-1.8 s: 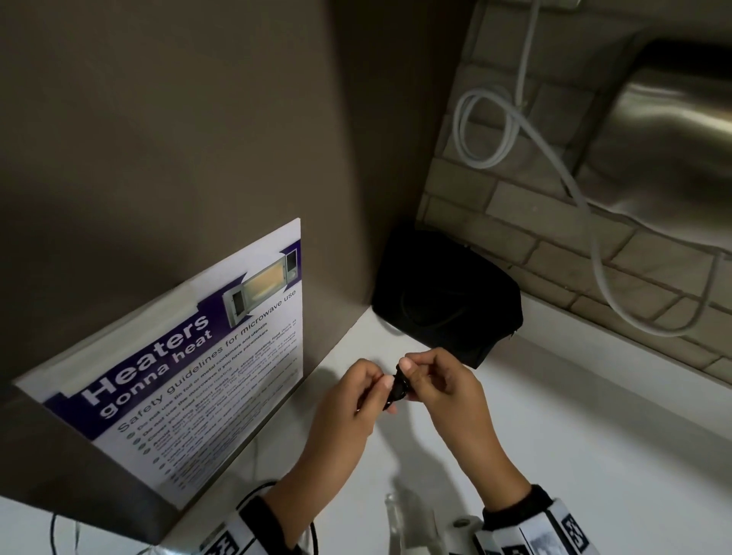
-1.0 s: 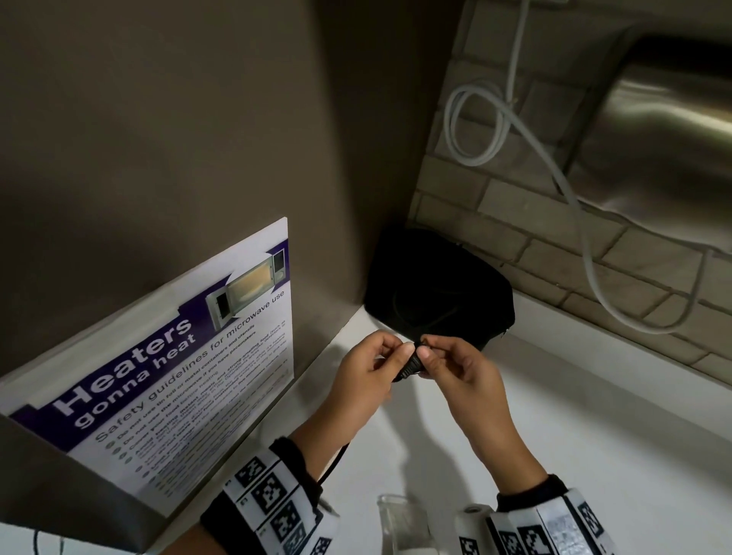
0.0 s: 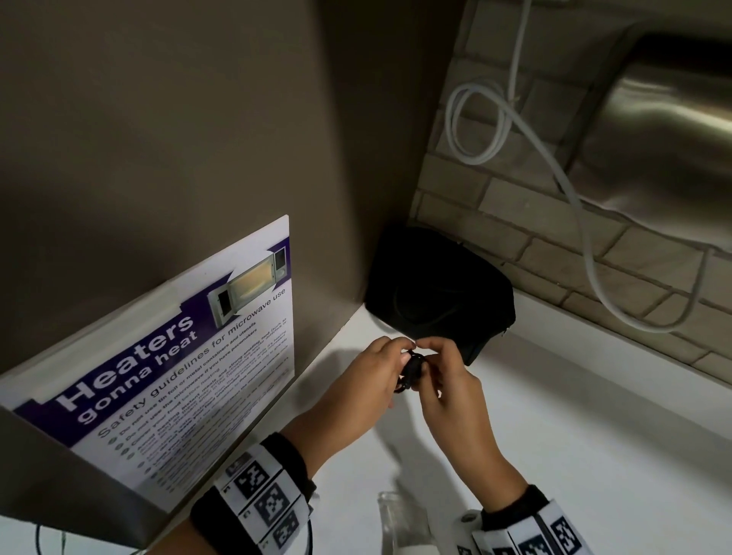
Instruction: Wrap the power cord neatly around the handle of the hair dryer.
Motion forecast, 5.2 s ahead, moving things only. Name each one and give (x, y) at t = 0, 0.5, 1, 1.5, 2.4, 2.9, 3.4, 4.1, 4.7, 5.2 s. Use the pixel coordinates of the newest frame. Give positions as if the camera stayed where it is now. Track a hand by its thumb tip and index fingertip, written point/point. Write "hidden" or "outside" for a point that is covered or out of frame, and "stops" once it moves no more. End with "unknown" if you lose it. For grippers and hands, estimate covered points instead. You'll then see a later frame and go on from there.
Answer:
white and blue hair dryer: (408, 534) (408, 534) (408, 534) (408, 534) (408, 534) (408, 534) (408, 534) (408, 534) (408, 534) outside
black power cord with plug: (409, 371) (405, 370) (407, 375) (406, 383) (423, 351) (427, 360) (429, 367) (416, 444) (382, 392) (386, 392)
left hand: (405, 350)/(415, 342) (392, 369)/(414, 351) (401, 348)/(415, 352) (402, 348)/(407, 335) (370, 313)/(389, 312) (410, 342)/(431, 350) (360, 378)/(382, 389) outside/(289, 527) (327, 461)/(311, 471) (381, 379)/(378, 387)
right hand: (424, 367)/(416, 347) (427, 373)/(417, 355) (422, 355)/(416, 360) (422, 377)/(415, 348) (485, 393)/(490, 391) (433, 356)/(409, 360) (525, 366)/(508, 381) (570, 403)/(548, 409) (528, 424)/(519, 427) (407, 464)/(403, 461)

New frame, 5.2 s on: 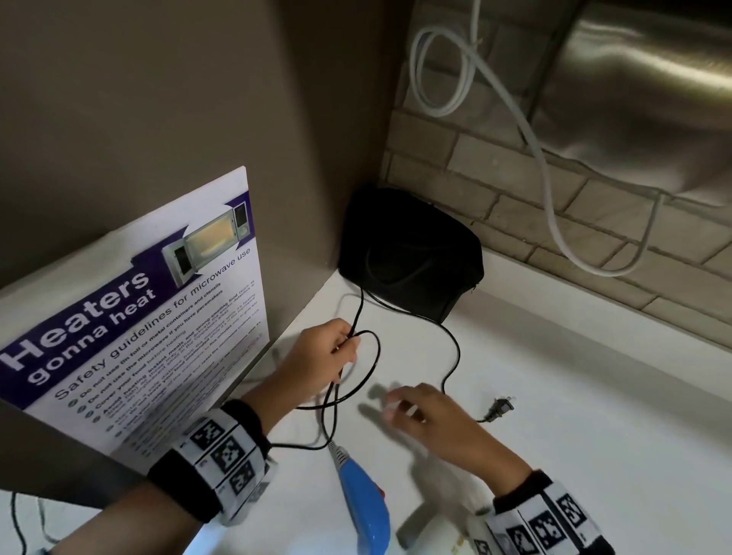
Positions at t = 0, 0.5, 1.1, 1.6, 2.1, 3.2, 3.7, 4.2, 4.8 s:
white and blue hair dryer: (375, 524) (378, 494) (382, 489) (369, 497) (373, 503) (369, 483) (359, 463) (359, 468) (370, 491)
black power cord with plug: (360, 349) (383, 333) (382, 332) (405, 324) (402, 375) (422, 374) (410, 373) (417, 344) (411, 337)
left hand: (355, 337)/(352, 345) (377, 341)/(370, 324) (395, 399)/(370, 367) (344, 360)/(357, 375) (406, 352)/(409, 371) (363, 264)/(408, 275) (346, 287)/(360, 238) (354, 263)/(373, 264) (434, 340)/(478, 380)
right hand: (382, 412)/(378, 411) (382, 344)/(378, 356) (412, 307)/(401, 312) (447, 301)/(444, 323) (402, 317)/(380, 345) (453, 397)/(432, 380) (431, 387)/(410, 391) (461, 349)/(451, 365) (427, 273)/(425, 289)

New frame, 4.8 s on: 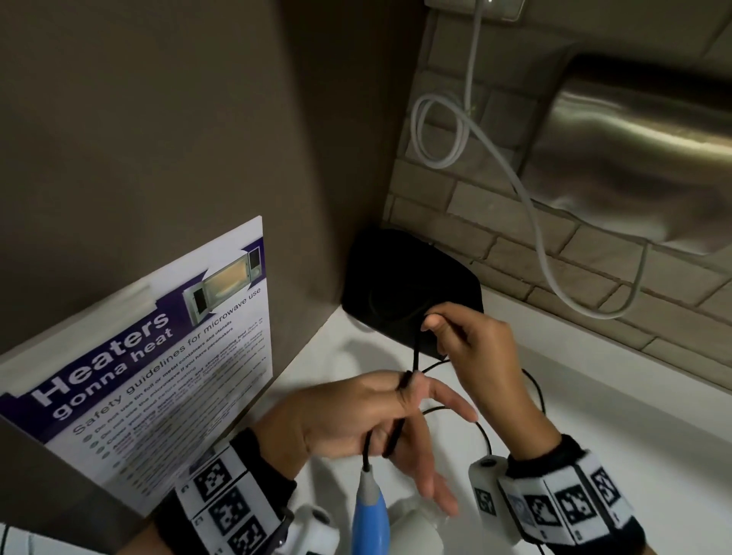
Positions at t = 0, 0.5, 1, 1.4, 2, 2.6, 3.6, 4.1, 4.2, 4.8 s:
white and blue hair dryer: (373, 531) (373, 519) (356, 507) (367, 526) (369, 533) (345, 516) (369, 527) (355, 517) (353, 516) (348, 517)
black power cord with plug: (412, 378) (380, 386) (374, 393) (396, 379) (371, 401) (333, 365) (394, 402) (357, 366) (349, 362) (346, 361)
left hand: (434, 382)/(477, 422) (413, 378)/(418, 287) (371, 323)/(352, 272) (408, 358)/(429, 341) (405, 381)/(448, 365) (338, 328)/(345, 285) (418, 371)/(460, 394) (380, 353)/(397, 317) (368, 344)/(376, 305) (363, 341)/(368, 309)
right hand: (427, 314)/(426, 329) (406, 415)/(397, 417) (424, 472)/(431, 477) (423, 364)/(413, 371) (415, 360)/(396, 383) (457, 446)/(458, 465) (413, 292)/(405, 303) (387, 395)/(382, 413) (384, 418)/(383, 433) (421, 404)/(412, 409)

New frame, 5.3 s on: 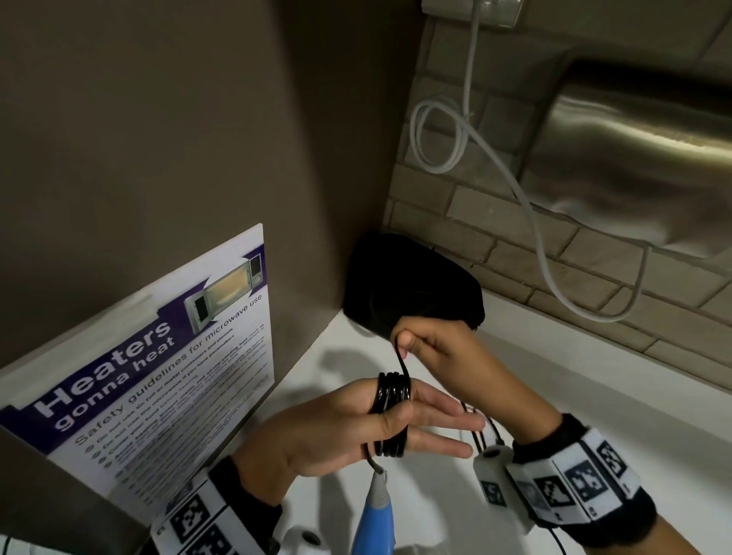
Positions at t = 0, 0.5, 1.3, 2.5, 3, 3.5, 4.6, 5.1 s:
white and blue hair dryer: (374, 533) (362, 525) (377, 532) (356, 520) (371, 532) (373, 537) (384, 531) (383, 531)
black power cord with plug: (391, 410) (364, 377) (375, 407) (341, 371) (378, 394) (370, 415) (384, 400) (389, 406)
left hand: (414, 406)/(457, 408) (382, 359)/(401, 328) (397, 385)/(437, 379) (360, 360)/(366, 329) (401, 395)/(420, 369) (400, 400)/(428, 401) (404, 380)/(400, 408) (410, 369)/(404, 408)
right hand: (387, 331)/(397, 356) (394, 431)/(393, 442) (415, 356)/(399, 364) (393, 461)/(393, 460) (426, 372)/(420, 383) (402, 348)/(408, 369) (402, 400)/(416, 387) (383, 398)/(370, 346)

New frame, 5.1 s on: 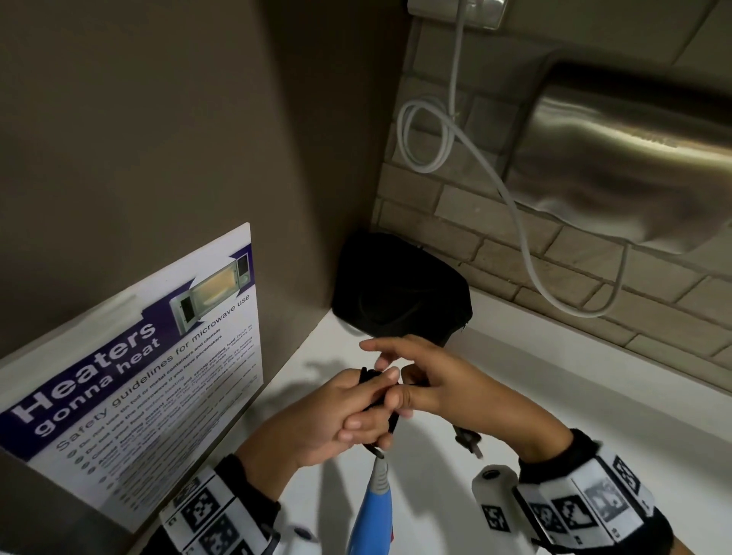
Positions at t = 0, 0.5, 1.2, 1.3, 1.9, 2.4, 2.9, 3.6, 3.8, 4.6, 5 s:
white and blue hair dryer: (373, 526) (375, 535) (355, 524) (354, 525) (348, 532) (343, 527) (342, 524) (341, 537) (341, 537) (328, 533) (328, 524)
black power cord with plug: (379, 403) (390, 422) (380, 406) (381, 397) (387, 409) (387, 412) (389, 408) (409, 428) (408, 429) (389, 412) (376, 406)
left hand: (399, 366)/(393, 405) (397, 365)/(386, 409) (374, 354)/(380, 399) (377, 372)/(386, 398) (384, 397)/(374, 412) (378, 400)/(376, 406) (383, 401)/(380, 423) (399, 418)/(389, 442) (396, 416)/(391, 441) (372, 399)/(372, 428) (361, 391)/(365, 419)
right hand: (373, 396)/(359, 344) (378, 399)/(388, 400) (382, 363)/(373, 392) (392, 356)/(387, 391) (401, 398)/(390, 390) (395, 371)/(400, 402) (396, 362)/(403, 397) (423, 349)/(413, 352) (389, 356)/(379, 364) (385, 371)/(382, 394) (398, 406)/(383, 389)

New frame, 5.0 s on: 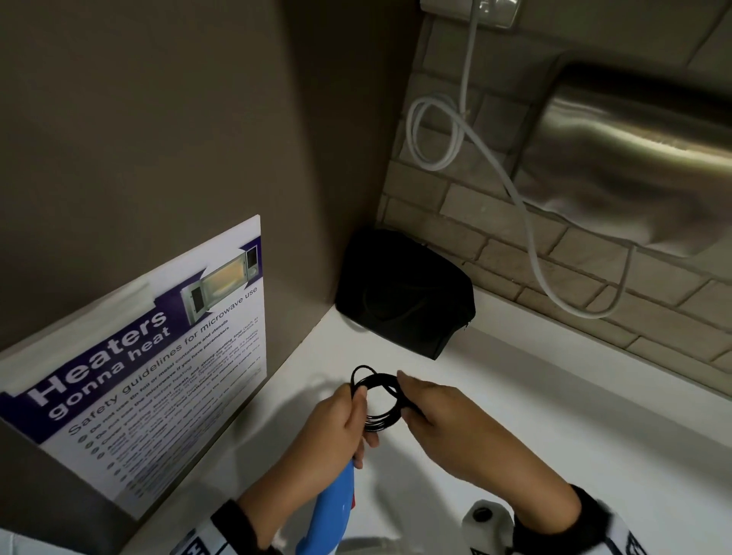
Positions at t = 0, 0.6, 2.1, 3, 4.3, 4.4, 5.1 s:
white and blue hair dryer: (331, 515) (340, 525) (336, 524) (338, 532) (344, 508) (348, 506) (351, 519)
black power cord with plug: (380, 400) (397, 414) (391, 404) (386, 392) (385, 383) (383, 380) (380, 388)
left hand: (365, 386)/(369, 414) (378, 407)/(380, 420) (378, 411)/(377, 420) (373, 404)/(376, 413) (407, 379)/(388, 392) (403, 373)/(391, 383) (411, 384)/(412, 371)
right hand: (402, 400)/(387, 384) (393, 405)/(397, 383) (409, 373)/(396, 370) (397, 385)/(383, 382) (387, 387)/(376, 386) (391, 383)/(394, 374) (400, 405)/(409, 415)

